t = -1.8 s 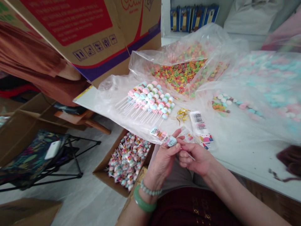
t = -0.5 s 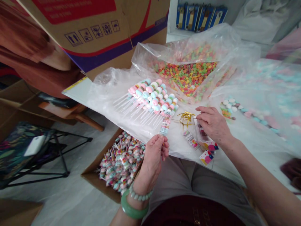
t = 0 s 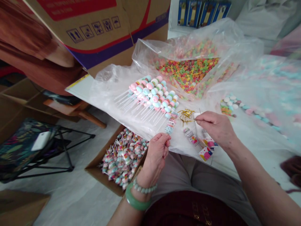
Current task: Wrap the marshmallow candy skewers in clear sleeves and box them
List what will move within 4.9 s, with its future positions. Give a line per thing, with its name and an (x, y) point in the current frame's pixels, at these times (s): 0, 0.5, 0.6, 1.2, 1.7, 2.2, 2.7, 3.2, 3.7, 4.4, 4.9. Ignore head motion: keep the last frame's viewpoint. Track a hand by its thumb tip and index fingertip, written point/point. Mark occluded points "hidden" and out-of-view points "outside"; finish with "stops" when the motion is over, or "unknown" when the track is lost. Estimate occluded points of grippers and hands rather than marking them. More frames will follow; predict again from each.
marshmallow skewer in clear sleeve: (171, 124) (176, 126) (174, 126) (174, 126) (183, 127) (198, 150) (176, 152) (156, 154) (156, 167) hidden hidden
clear printed sleeve: (192, 138) (192, 138) (192, 138) (192, 138) (192, 138) (192, 138) (192, 138) (192, 138) (192, 138) (185, 134) (141, 139)
gold twist tie: (193, 120) (173, 137) (174, 138) (177, 137) (173, 138) hidden hidden hidden hidden hidden hidden
left hand: (170, 135)/(169, 140) (173, 137)/(173, 143) (171, 137)/(171, 142) (173, 137)/(173, 141) (179, 140)/(177, 146) (183, 155)/(183, 161) (172, 150)/(174, 156) (159, 136)/(175, 149) (150, 169)/(155, 161) (169, 148)/(170, 145) (147, 133)/(147, 134)
right hand: (196, 123)/(190, 124) (176, 140)/(177, 145) (177, 141)/(176, 144) (180, 140)/(174, 138) (181, 142)/(174, 140) (179, 160)/(177, 148) (182, 149)/(181, 156) (167, 142)/(169, 146) (166, 163)/(169, 170) (190, 133)/(190, 131) (159, 118)/(158, 118)

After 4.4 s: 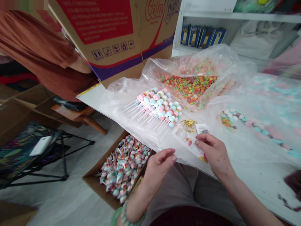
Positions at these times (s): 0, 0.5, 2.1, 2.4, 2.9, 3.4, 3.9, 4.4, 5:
clear printed sleeve: (190, 143) (147, 145) hidden (148, 129) (148, 126) (150, 128) (155, 129) (154, 133) (157, 134)
pastel marshmallow skewer: hidden (173, 115) (183, 119) (185, 134) (175, 139) (172, 140) (170, 144) stops
left hand: (175, 156)/(175, 153) (154, 140)/(154, 142) unknown
right hand: (195, 142)/(194, 140) (165, 127)/(164, 126) (191, 143)/(188, 148) (203, 153)/(198, 153) (197, 158)/(193, 156) (193, 156)/(189, 156) (185, 161)/(184, 166) (186, 161)/(185, 164) (186, 163)/(185, 166)

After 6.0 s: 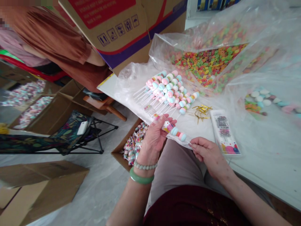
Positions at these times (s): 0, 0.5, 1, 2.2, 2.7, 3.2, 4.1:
clear printed sleeve: (160, 122) (162, 121) (165, 119) (173, 107) (188, 98) (206, 91) (202, 108)
pastel marshmallow skewer: (174, 131) (178, 128) (178, 130) (186, 118) (202, 117) (203, 113) (204, 109)
left hand: (165, 116)/(168, 116) (166, 118)/(168, 117) (170, 119)/(170, 119) (177, 105)/(178, 108) (206, 107)/(200, 112) (225, 89)/(215, 100) (211, 92)/(205, 102)
right hand: (191, 146)/(191, 148) (195, 146)/(197, 146) (196, 143)/(192, 146) (207, 141)/(199, 143) (227, 158)/(218, 151) unknown

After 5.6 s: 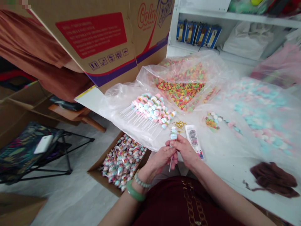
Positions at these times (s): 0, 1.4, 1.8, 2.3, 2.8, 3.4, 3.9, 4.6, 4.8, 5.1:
clear printed sleeve: (174, 134) (169, 129) (169, 127) (175, 125) (174, 127) (174, 127) (188, 157) (173, 122) (169, 136) (162, 158)
pastel marshmallow skewer: (174, 134) (169, 129) (169, 127) (175, 125) (174, 127) (174, 127) (188, 156) (173, 122) (169, 136) (162, 159)
gold twist tie: hidden (181, 121) (181, 123) (170, 131) (171, 135) (173, 136) hidden hidden hidden hidden
left hand: (175, 146)/(177, 157) (169, 136)/(169, 139) (168, 136)/(168, 139) (173, 136)/(171, 141) (173, 136)/(171, 141) (173, 136)/(170, 143) (175, 155)/(173, 160) (169, 137)/(170, 137) (165, 143)/(174, 152) (164, 163)/(167, 158)
right hand: (172, 143)/(171, 140) (184, 128)/(180, 130) (185, 124)/(183, 126) (177, 132)/(174, 136) (174, 137)/(170, 139) (174, 139)/(174, 142) (176, 156)/(175, 158) (167, 136)/(172, 141) unknown

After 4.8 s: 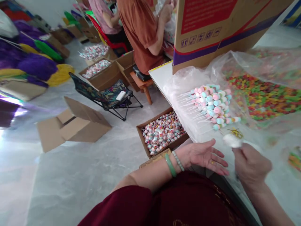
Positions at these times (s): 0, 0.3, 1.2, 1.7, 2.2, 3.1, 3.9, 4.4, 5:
clear printed sleeve: (230, 137) (209, 152) hidden hidden hidden hidden hidden hidden hidden
pastel marshmallow skewer: (230, 137) (208, 152) hidden hidden hidden hidden hidden hidden hidden
clear printed sleeve: hidden hidden hidden hidden hidden (250, 161) (234, 142) (225, 131) (231, 131)
pastel marshmallow skewer: (230, 121) (230, 121) (230, 121) (230, 121) (230, 121) (230, 121) (227, 118) (234, 124) (234, 127)
left hand: (223, 142)/(226, 156) (214, 159)/(215, 155) (160, 142)/(160, 139) (161, 122)/(161, 119) (167, 124)/(165, 120) (261, 163)/(255, 160) unknown

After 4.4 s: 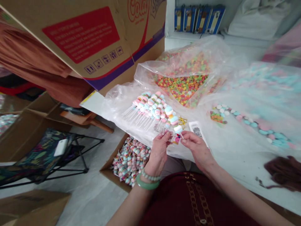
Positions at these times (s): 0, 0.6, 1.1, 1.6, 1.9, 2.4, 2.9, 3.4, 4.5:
clear printed sleeve: (167, 132) (171, 129) (170, 128) (155, 124) (154, 122) (152, 122) (155, 127) (155, 127) (161, 125)
pastel marshmallow skewer: (173, 120) (175, 122) (174, 121) (182, 129) (179, 134) (178, 137) stops
left hand: (172, 132)/(171, 134) (183, 132)/(180, 134) (177, 129)/(175, 131) (159, 123)/(161, 124) (158, 121)/(160, 121) (159, 121)/(160, 122) (163, 126)/(162, 126) (161, 125)/(161, 127) (166, 128)/(168, 127)
right hand: (183, 141)/(183, 142) (184, 137)/(183, 138) (181, 135)/(181, 136) (198, 146)/(197, 149) (199, 149)/(195, 150) (201, 148)/(197, 150) (198, 145)/(199, 150) (195, 149)/(195, 152) (193, 149)/(192, 152)

